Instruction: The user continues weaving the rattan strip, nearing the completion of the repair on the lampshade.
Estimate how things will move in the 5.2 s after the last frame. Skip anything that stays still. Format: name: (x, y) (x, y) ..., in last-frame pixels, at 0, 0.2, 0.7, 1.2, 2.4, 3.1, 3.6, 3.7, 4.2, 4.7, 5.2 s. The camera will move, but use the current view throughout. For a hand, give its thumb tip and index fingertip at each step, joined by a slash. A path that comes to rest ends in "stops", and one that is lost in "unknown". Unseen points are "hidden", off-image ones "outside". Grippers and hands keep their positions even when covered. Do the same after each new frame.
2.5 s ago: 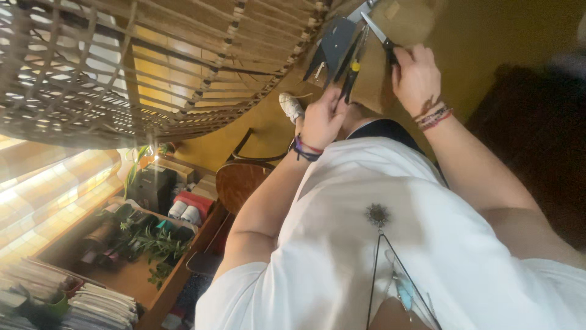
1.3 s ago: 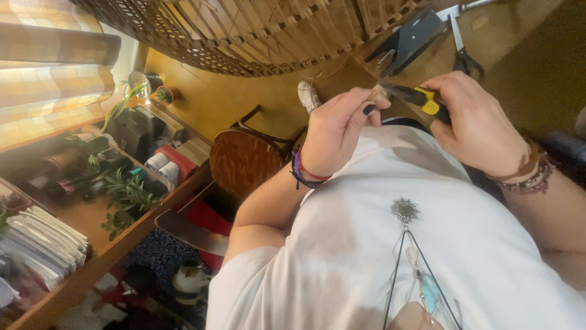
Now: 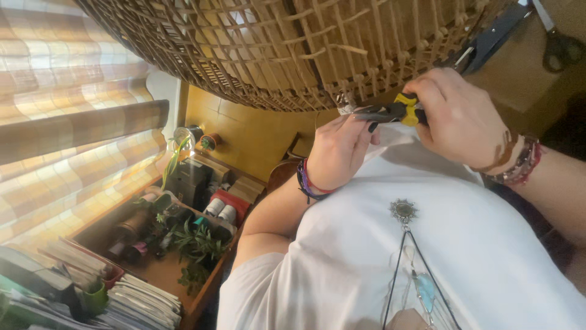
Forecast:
yellow and black pliers: (399, 111) (381, 118) (381, 113) (391, 103) (394, 73) (398, 77) (439, 94) (456, 107) (559, 52) outside outside
thin rattan strip: (353, 114) (334, 117) (334, 108) (346, 97) hidden hidden (375, 90) (413, 106) (448, 67) (558, 9) outside
left hand: (367, 126)/(372, 139) (345, 127)/(350, 139) (339, 126)/(341, 134) (336, 115)/(355, 107) (349, 54)/(358, 42) (361, 49)/(368, 41) (395, 87)/(414, 48) (437, 107)/(454, 60) (545, 43)/(527, 42) outside outside
right hand: (424, 122)/(409, 93) (401, 129)/(393, 100) (393, 126)/(389, 99) (405, 119)/(400, 89) (408, 93)/(418, 66) (406, 101)/(419, 78) (443, 118)/(454, 84) (457, 130)/(469, 98) (549, 91)/(563, 57) outside outside

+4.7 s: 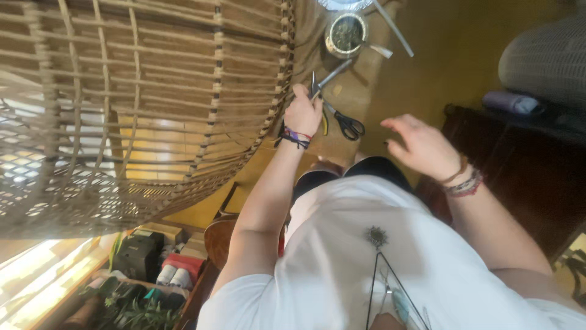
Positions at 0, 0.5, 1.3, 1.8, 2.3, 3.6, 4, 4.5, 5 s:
thin rattan strip: (289, 135) (333, 88) (342, 29) (338, 43) (345, 28) (350, 15) stops
left hand: (318, 100)/(308, 97) (331, 98)/(342, 92) (345, 45)/(351, 45) (340, 55)/(347, 55) (349, 49)/(359, 48) (353, 36)/(361, 41) stops
right hand: (390, 144)/(386, 125) (424, 12)/outside outside outside outside outside outside outside outside

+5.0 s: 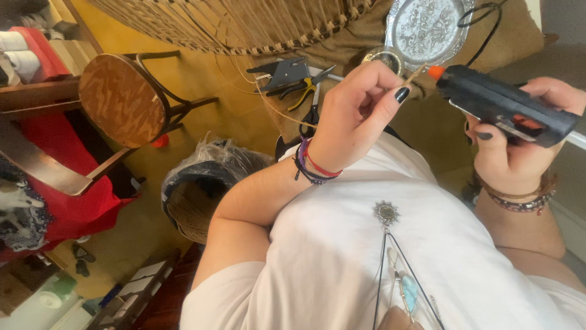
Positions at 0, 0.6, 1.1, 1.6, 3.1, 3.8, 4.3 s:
black hot glue gun: (502, 103) (481, 113) (479, 115) (485, 101) hidden hidden hidden
thin rattan strip: (411, 78) (413, 78) (415, 77) (420, 71) (94, 86) outside outside
left hand: (397, 93)/(395, 101) (395, 95)/(393, 102) (395, 95)/(395, 101) (402, 84)/(406, 96) (78, 95)/(84, 92) outside outside
right hand: (484, 127)/(527, 95) (469, 125)/(506, 105) (466, 128)/(508, 106) (477, 111)/(518, 85) (115, 110)/(116, 100) outside/(126, 7) outside/(97, 4)

